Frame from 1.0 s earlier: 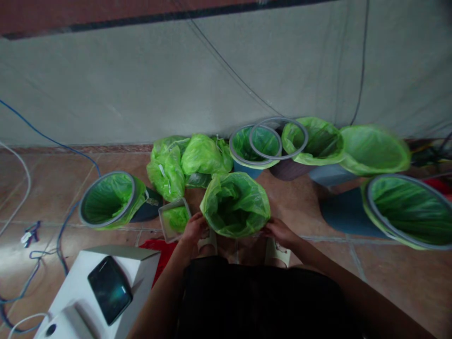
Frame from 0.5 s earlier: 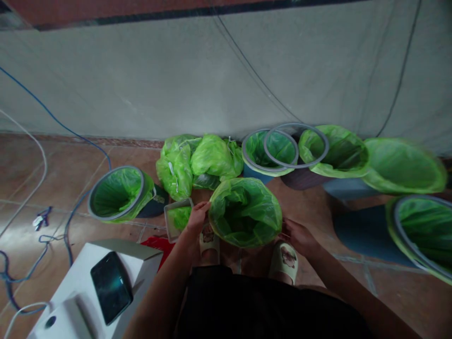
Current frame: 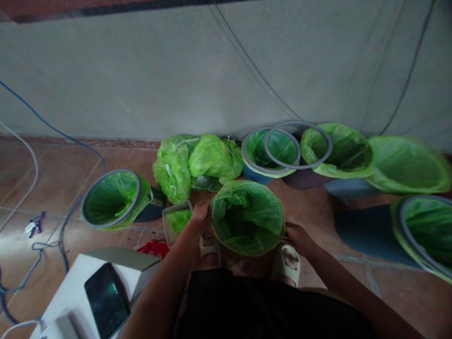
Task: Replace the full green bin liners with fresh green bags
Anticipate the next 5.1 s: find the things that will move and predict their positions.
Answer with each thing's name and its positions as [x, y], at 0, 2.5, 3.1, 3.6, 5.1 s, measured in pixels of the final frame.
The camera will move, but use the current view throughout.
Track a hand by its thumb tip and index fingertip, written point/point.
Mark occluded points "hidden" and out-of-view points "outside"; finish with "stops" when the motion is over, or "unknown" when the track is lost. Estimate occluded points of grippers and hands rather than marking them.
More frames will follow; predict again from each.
round bin with green liner: [248, 218] [255, 222] [256, 225] [251, 216] [254, 218]
left hand: [211, 199]/[213, 204] [239, 178]/[237, 175] [233, 195]/[233, 189] [238, 177]/[229, 173] [241, 180]/[240, 187]

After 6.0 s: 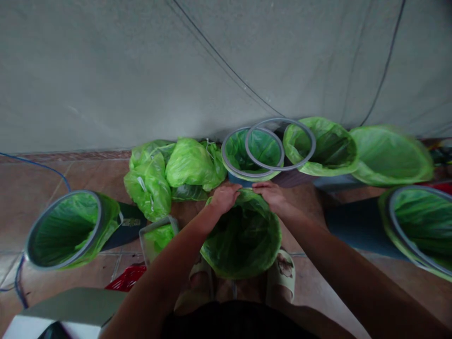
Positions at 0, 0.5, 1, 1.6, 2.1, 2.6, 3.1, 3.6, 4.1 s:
left hand: [240, 194]/[243, 189] [233, 196]/[236, 190] [227, 196]/[219, 174] [221, 200]/[227, 195] [211, 204]/[218, 201] [227, 183]/[225, 181] [219, 199]/[222, 199] [226, 185]/[225, 182] [225, 185]/[228, 184]

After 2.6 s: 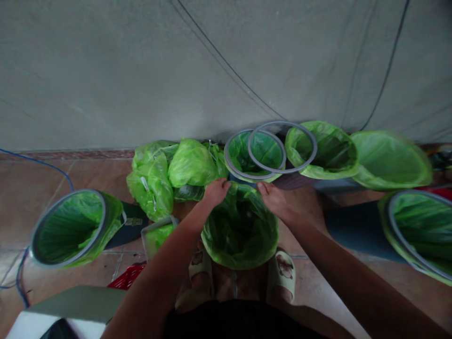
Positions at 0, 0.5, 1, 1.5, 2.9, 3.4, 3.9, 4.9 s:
grey plastic bin rim ring: [282, 147] [282, 147] [282, 147] [282, 147] [282, 147] [282, 147] [282, 147] [252, 218]
left hand: [229, 184]/[227, 183] [222, 200]/[224, 200] [229, 186]/[227, 183] [227, 186]/[230, 185] [218, 190]/[209, 179] [225, 193]/[226, 189] [221, 202]/[221, 183] [195, 204]/[214, 205]
right hand: [262, 185]/[257, 188] [255, 198]/[252, 191] [259, 184]/[254, 188] [251, 195]/[249, 197] [274, 210]/[277, 205] [253, 195]/[252, 192] [267, 192]/[270, 187] [288, 231]/[287, 240]

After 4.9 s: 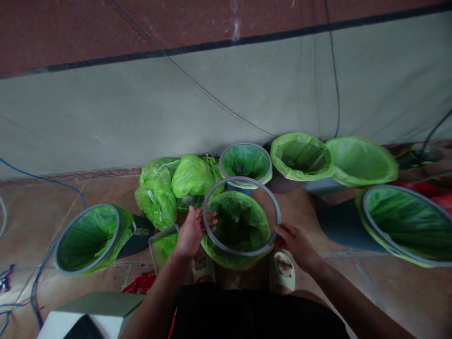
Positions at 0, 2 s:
grey plastic bin rim ring: [242, 216] [245, 228]
left hand: [195, 208]/[211, 208] [214, 236]/[215, 239]
right hand: [273, 226]/[274, 234] [272, 209]/[272, 215]

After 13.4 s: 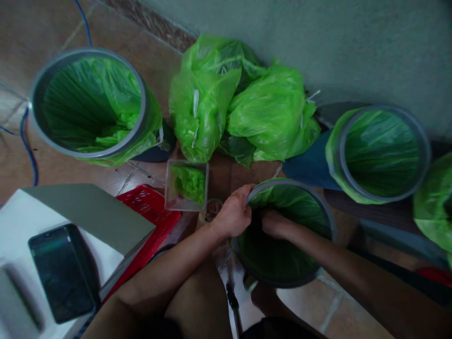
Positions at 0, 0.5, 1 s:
left hand: [247, 208]/[260, 188] [245, 208]/[258, 188] [298, 186]/[297, 160]
right hand: [252, 216]/[253, 215] [272, 215]/[265, 209] [321, 261]/[327, 248]

